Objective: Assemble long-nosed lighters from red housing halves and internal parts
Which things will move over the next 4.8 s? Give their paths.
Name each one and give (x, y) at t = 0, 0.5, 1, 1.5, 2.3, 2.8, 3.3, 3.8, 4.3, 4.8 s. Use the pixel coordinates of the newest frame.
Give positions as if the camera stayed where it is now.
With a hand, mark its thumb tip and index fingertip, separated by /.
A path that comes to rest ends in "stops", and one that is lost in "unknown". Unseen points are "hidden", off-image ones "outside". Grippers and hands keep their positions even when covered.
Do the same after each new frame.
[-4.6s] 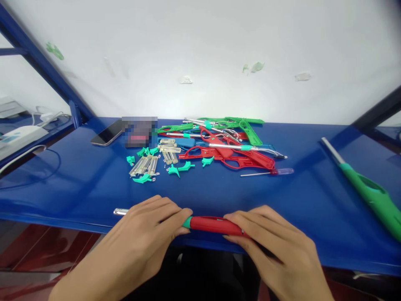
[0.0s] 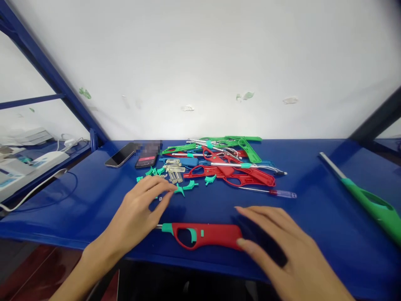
assembled red long-nosed lighter: (200, 235) (201, 228) (196, 227) (196, 227) (199, 227) (182, 226) stops
screwdriver with translucent purple handle: (274, 192) (274, 192) (274, 192) (274, 192) (295, 205) (287, 209) (274, 211) (276, 208) (275, 209) (259, 206)
left hand: (169, 191)/(176, 191) (152, 192)/(160, 189) (167, 194)/(171, 192) (169, 183)/(172, 187) (209, 213)/(214, 215) (214, 215)/(217, 220) (219, 220)/(224, 227) (220, 220)/(229, 218) (219, 220)/(228, 218) (217, 222)/(230, 207)
right hand: (243, 233)/(239, 210) (229, 237)/(212, 231) (294, 206)/(290, 195) (287, 196)/(287, 192) (316, 198)/(313, 190) (304, 202)/(296, 187) (291, 204)/(284, 196) (296, 202)/(290, 199) (293, 203)/(291, 198) (270, 196)/(264, 178)

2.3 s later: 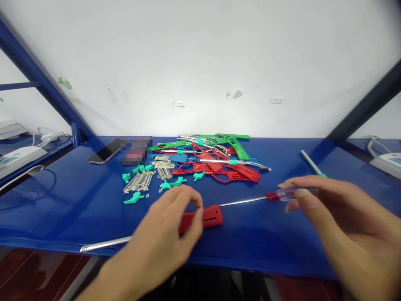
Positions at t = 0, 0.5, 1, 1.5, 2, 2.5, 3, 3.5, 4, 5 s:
assembled red long-nosed lighter: (185, 222) (169, 222) stops
screwdriver with translucent purple handle: (273, 196) (265, 200) (252, 202) (255, 200) (253, 200) (237, 197) (238, 199) (236, 197) (227, 203) (215, 199)
left hand: (194, 207)/(199, 209) (200, 210)/(202, 215) (204, 214)/(208, 221) (205, 214)/(214, 212) (205, 214)/(213, 212) (202, 216)/(214, 201) (202, 215)/(215, 200) (202, 215)/(214, 198) (203, 216)/(217, 198) (204, 226)/(213, 209)
right hand: (292, 190)/(290, 183) (281, 193)/(275, 180) (269, 196)/(263, 189) (273, 194)/(269, 191) (271, 195)/(269, 190) (249, 188)/(243, 170) (252, 190)/(248, 172) (249, 189)/(245, 172) (240, 192)/(220, 175) (217, 192)/(204, 183)

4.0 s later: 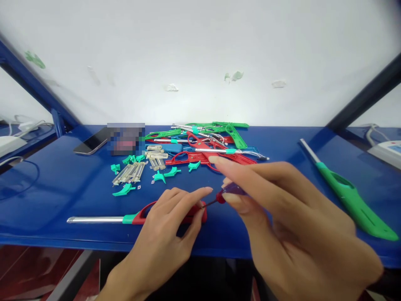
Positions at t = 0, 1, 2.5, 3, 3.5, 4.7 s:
screwdriver with translucent purple handle: (222, 197) (208, 192) (195, 194) (194, 192) (201, 192) (196, 200)
left hand: (197, 208)/(211, 190) (198, 218)/(208, 200) (202, 220)/(207, 207) (201, 220)/(207, 208) stops
right hand: (237, 184)/(214, 164) (211, 184)/(195, 174) (203, 186)/(190, 177) (204, 187)/(188, 173) (209, 184)/(201, 173) (206, 189)/(201, 185)

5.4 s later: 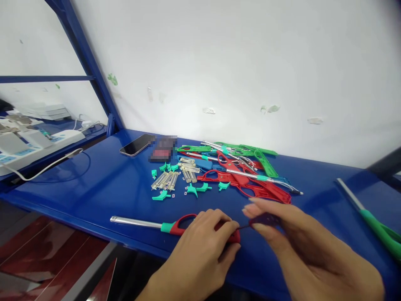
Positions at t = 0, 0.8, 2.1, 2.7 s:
screwdriver with translucent purple handle: (253, 222) (254, 219) hidden (281, 224)
left hand: (234, 245)/(242, 235) (234, 244)/(243, 231) (235, 239)/(243, 230) (233, 240)/(239, 199)
right hand: (257, 217)/(250, 207) (259, 213)/(247, 208) (252, 215)/(254, 212) (294, 229)/(292, 224)

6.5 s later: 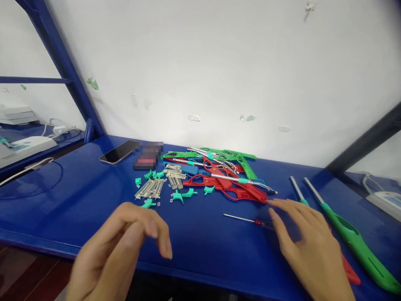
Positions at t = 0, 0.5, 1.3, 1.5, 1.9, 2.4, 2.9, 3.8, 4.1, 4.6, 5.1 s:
red housing half: (246, 191) (246, 191) (246, 191) (246, 191) (246, 191) (246, 191) (246, 191) (219, 226) (211, 231) (210, 231) (214, 226)
metal nozzle tube with teal collar and wires: (242, 181) (242, 181) (244, 178) (244, 180) (243, 182) (244, 181) (246, 173) stops
left hand: (128, 227)/(143, 240) (170, 213)/(171, 221) (174, 214)/(176, 218) (175, 215)/(178, 221) (174, 215)/(179, 222) (174, 217)/(178, 222) (176, 218)/(176, 221) (183, 223)/(185, 206) (184, 219)/(186, 217) (180, 217)/(185, 217) (188, 222)/(191, 225)
right hand: (274, 213)/(268, 204) (261, 191)/(262, 184) (263, 189)/(263, 177) (266, 188)/(266, 179) (258, 188)/(256, 178) (251, 182)/(251, 178) (248, 178)/(251, 172) (224, 234)/(220, 218) (217, 244)/(213, 224) (253, 201)/(247, 198) (249, 209)/(241, 204)

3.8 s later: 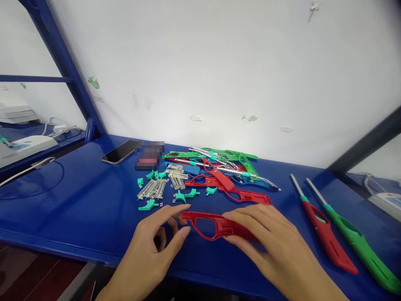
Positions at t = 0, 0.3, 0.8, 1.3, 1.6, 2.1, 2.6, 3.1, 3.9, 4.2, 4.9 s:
screwdriver with translucent purple handle: (261, 223) (261, 223) (261, 223) (260, 223) (250, 218) (263, 218) stops
red housing half: (222, 227) (214, 232) (213, 232) (217, 227) (214, 228) (214, 247) (216, 246) (216, 246) (216, 246) (215, 250) (215, 250)
metal nozzle tube with teal collar and wires: (246, 174) (246, 174) (246, 174) (246, 174) (246, 174) (246, 174) (246, 174) (248, 171) (163, 226) (161, 237) (164, 232)
left hand: (187, 224)/(188, 207) (187, 220)/(189, 217) (183, 218)/(188, 218) (191, 223)/(193, 226) (186, 227)/(189, 231) (179, 219)/(188, 219) (209, 169)/(209, 164) (240, 173)/(241, 164) (150, 227)/(152, 226) (150, 236)/(158, 226) (174, 234)/(185, 230)
right hand: (228, 236)/(223, 219) (221, 245)/(216, 225) (255, 202)/(249, 199) (252, 210)/(244, 205) (247, 232)/(237, 216) (265, 225)/(258, 212) (267, 224)/(263, 212) (267, 223)/(266, 210) (275, 232)/(269, 222) (235, 261)/(232, 238) (233, 262)/(227, 241)

